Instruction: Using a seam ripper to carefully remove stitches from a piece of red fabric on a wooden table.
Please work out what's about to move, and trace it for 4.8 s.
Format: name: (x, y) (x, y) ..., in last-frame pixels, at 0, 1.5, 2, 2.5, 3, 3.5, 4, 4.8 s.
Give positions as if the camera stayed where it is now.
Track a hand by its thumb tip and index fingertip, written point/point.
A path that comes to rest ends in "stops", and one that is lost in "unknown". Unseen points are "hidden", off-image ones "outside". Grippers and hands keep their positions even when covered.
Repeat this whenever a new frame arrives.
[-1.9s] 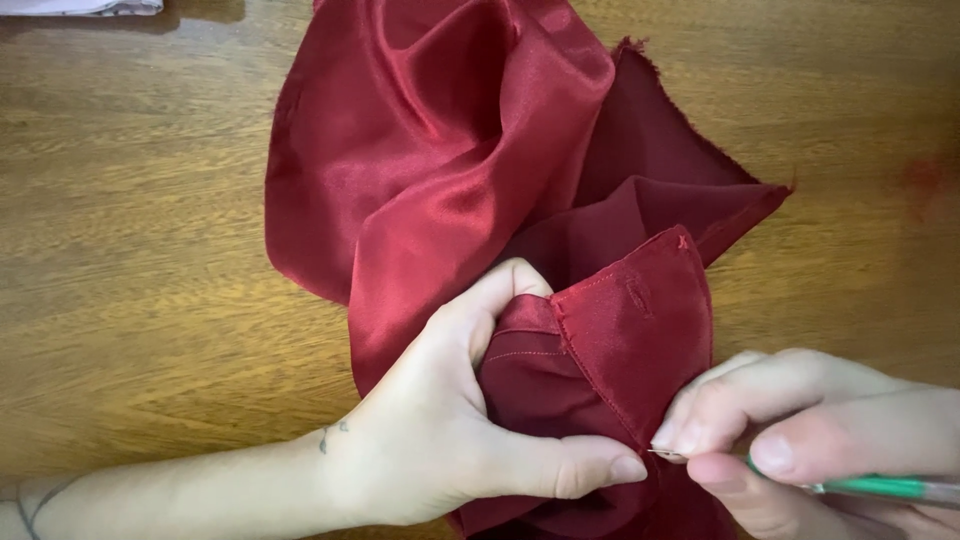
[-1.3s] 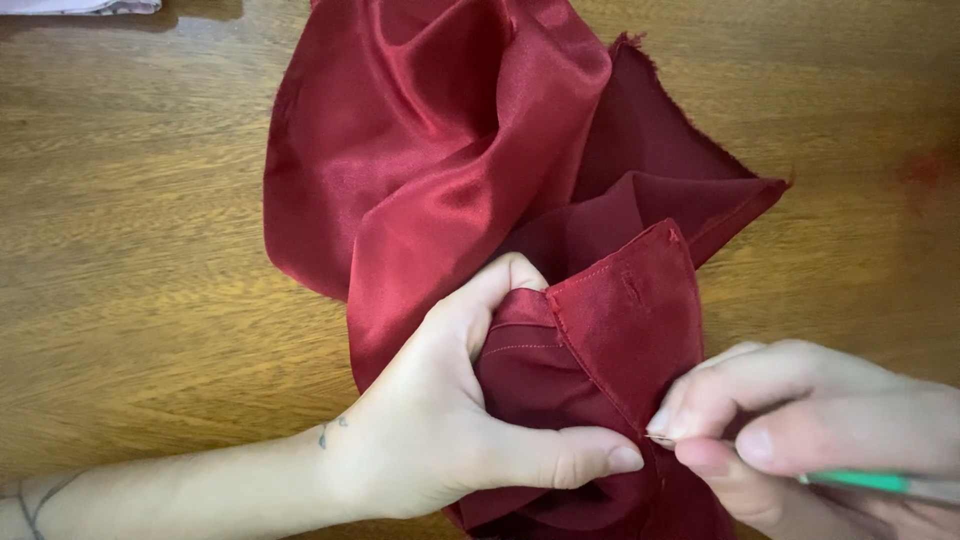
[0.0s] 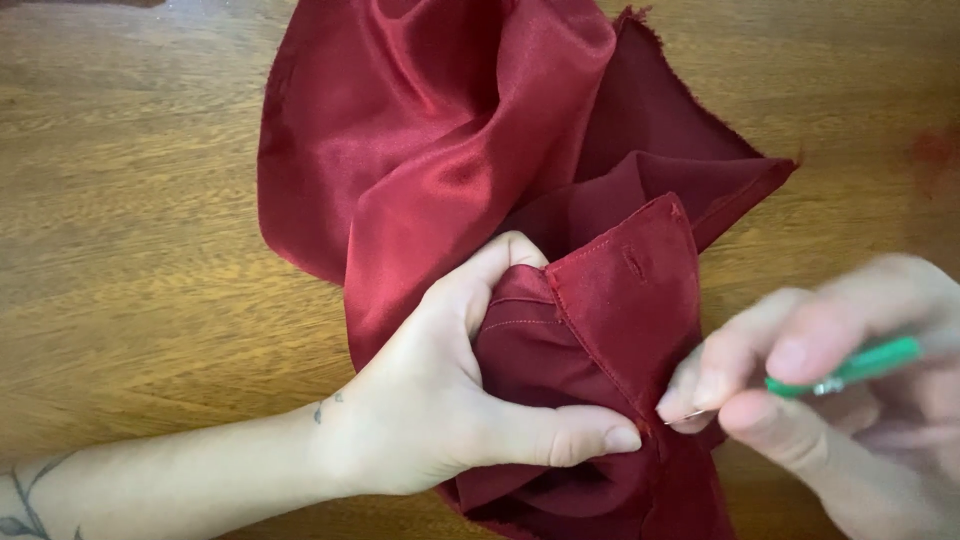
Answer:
green seam ripper: (833, 376) (816, 372) (836, 446) (827, 399) (821, 383) (830, 433) (801, 374) (739, 335)
right hand: (740, 405)/(791, 370) (716, 413)/(758, 375) (720, 435)/(781, 428) (704, 421)/(766, 395) (708, 412)/(765, 377) (711, 421)/(770, 405) (686, 409)/(736, 382) (668, 397)/(695, 369)

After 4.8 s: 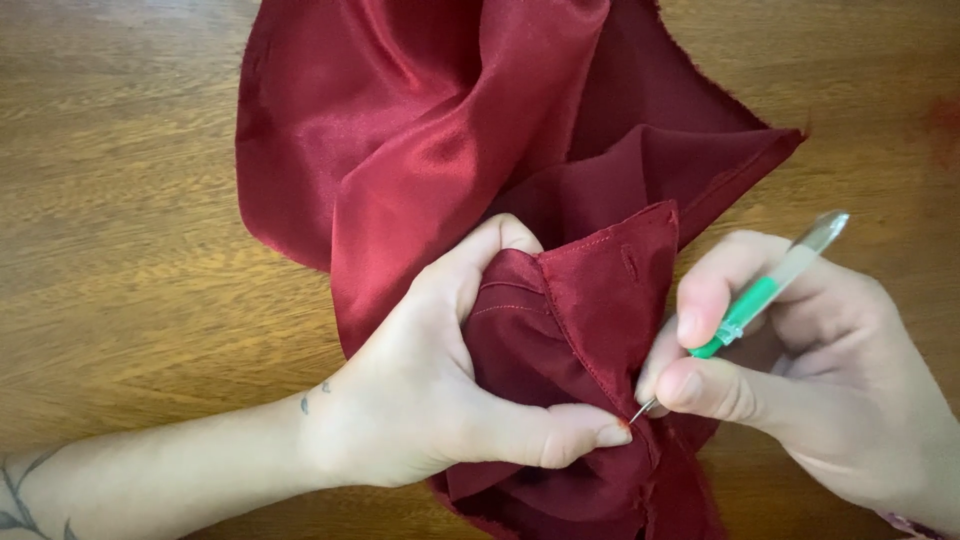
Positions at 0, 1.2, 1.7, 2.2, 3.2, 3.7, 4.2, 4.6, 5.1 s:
red satin fabric: (518, 195) (519, 193) (518, 197) (529, 189) (490, 191) (487, 195) stops
green seam ripper: (741, 315) (793, 355) (717, 321) (832, 314) hidden hidden (814, 444) (788, 397) (767, 359)
left hand: (612, 444)/(564, 314) (610, 444)/(566, 313) (612, 439)/(566, 312) (617, 477)/(569, 309) (595, 415)/(553, 321) (595, 416)/(551, 328) (597, 415)/(551, 328) (592, 420)/(545, 331) (592, 411)/(557, 334)
right hand: (665, 381)/(694, 352) (675, 406)/(722, 372) (679, 401)/(700, 365) (725, 391)/(758, 343) unknown

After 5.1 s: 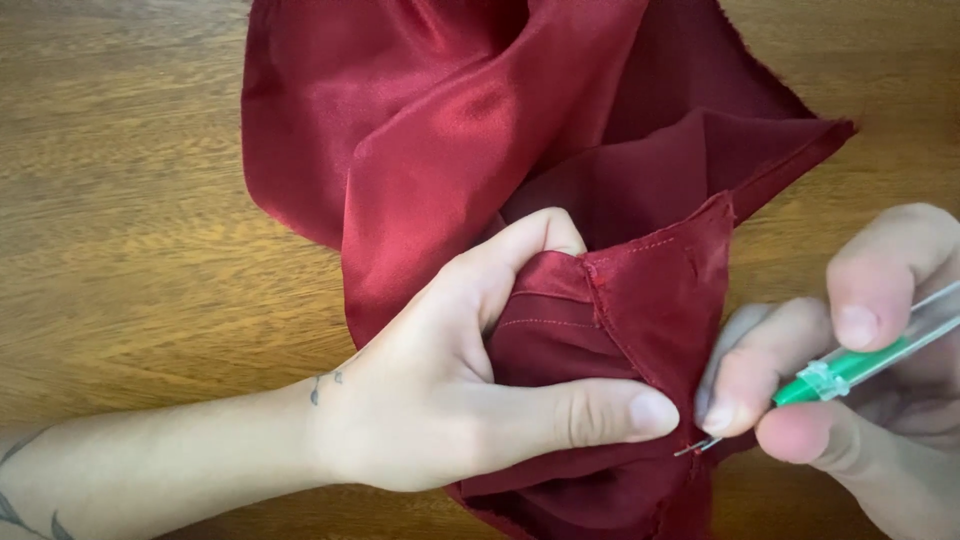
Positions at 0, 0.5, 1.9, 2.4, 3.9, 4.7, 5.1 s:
red satin fabric: (542, 185) (552, 190) (559, 183) (558, 183) (584, 178) (573, 174) (571, 176)
green seam ripper: (833, 374) (769, 351) (877, 468) (860, 464) (909, 362) (886, 392) (851, 374)
left hand: (654, 426)/(611, 338) (660, 450)/(583, 340) (663, 429)/(611, 340) (664, 426)/(610, 337) (668, 424)/(611, 326) (666, 428)/(619, 323) (669, 433)/(606, 332)
right hand: (791, 426)/(856, 348) (757, 405)/(766, 335) (834, 507)/(913, 461) (804, 489)/(904, 460) (885, 438)/(873, 358) (812, 433)/(886, 373) (793, 434)/(819, 375)

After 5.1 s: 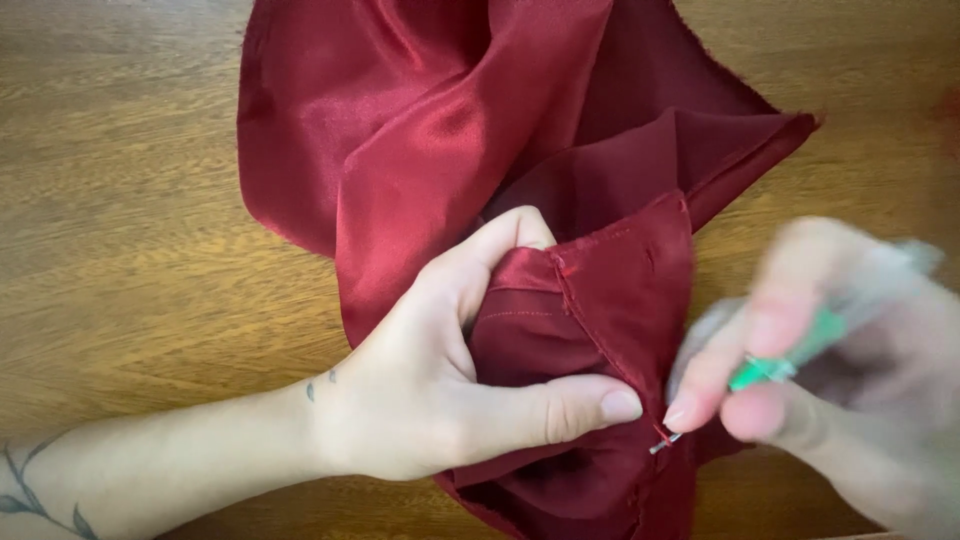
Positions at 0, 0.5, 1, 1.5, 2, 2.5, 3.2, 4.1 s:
red satin fabric: (528, 181) (532, 176) (536, 179) (536, 184) (530, 186) (548, 202) (542, 198) (538, 185)
green seam ripper: (795, 354) (901, 336) (763, 447) (764, 421) (848, 310) (839, 333) (835, 289) (730, 318)
left hand: (624, 413)/(567, 323) (622, 410)/(582, 302) (632, 434)/(554, 312) (633, 450)/(550, 316) (620, 429)/(581, 312) (652, 471)/(653, 343) (644, 424)/(657, 383) (637, 521)/(622, 469)
right hand: (743, 411)/(769, 357) (832, 378)/(835, 348) (675, 407)/(664, 410) (705, 387)/(708, 453) (820, 352)/(724, 311) (738, 379)/(689, 295) (758, 326)/(693, 293) (670, 341)/(680, 372)

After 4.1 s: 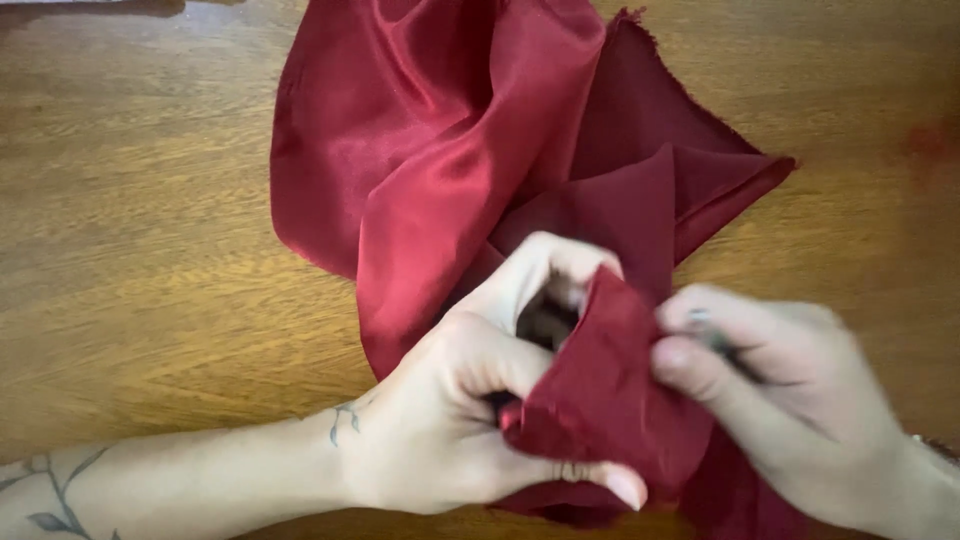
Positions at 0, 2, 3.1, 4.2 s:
red satin fabric: (535, 214) (523, 223) stops
green seam ripper: (711, 334) (649, 408) (692, 460) (689, 443)
left hand: (622, 509)/(610, 466) (613, 430)/(622, 385) stops
right hand: (657, 356)/(669, 385) (702, 449)/(682, 434) outside/(719, 492) (704, 497)/(718, 485)

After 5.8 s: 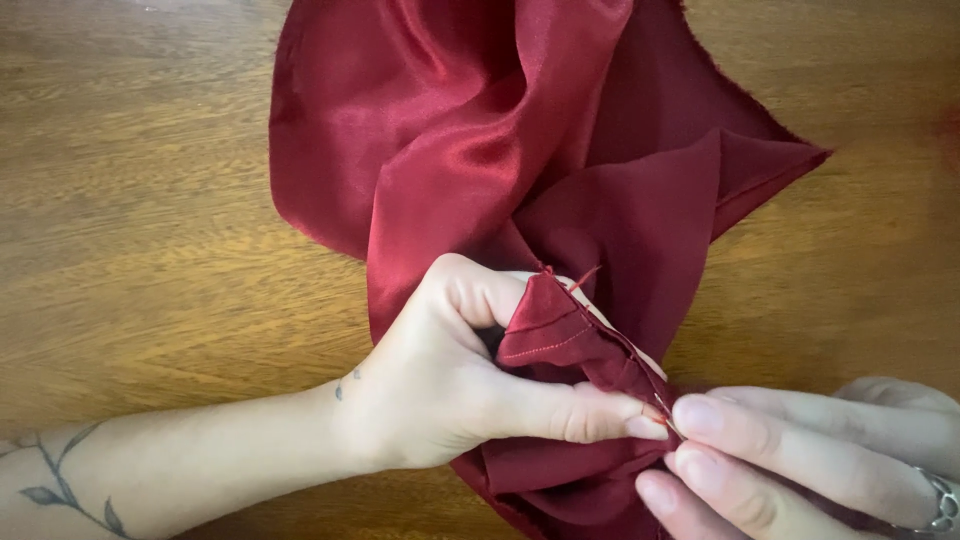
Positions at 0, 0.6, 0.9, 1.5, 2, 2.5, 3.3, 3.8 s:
red satin fabric: (543, 212) (537, 213) (540, 216) (545, 213) (540, 212) (544, 214) (541, 218) (561, 218)
green seam ripper: (670, 422) (680, 422) (677, 427) (698, 457) (692, 444) (730, 497) (765, 444) (792, 405)
left hand: (638, 442)/(646, 394) (635, 429)/(651, 386) (640, 444)/(657, 409) (645, 439)/(640, 396) (642, 427)/(638, 391) (646, 426)/(626, 397) (653, 432)/(641, 405) (654, 438)/(662, 398)
right hand: (737, 436)/(689, 455) (723, 447)/(690, 462) (725, 432)/(674, 476) (745, 497)/(727, 489) (722, 496)/(712, 470) (690, 462)/(709, 458) (783, 535)/(797, 454) (686, 443)/(673, 318)

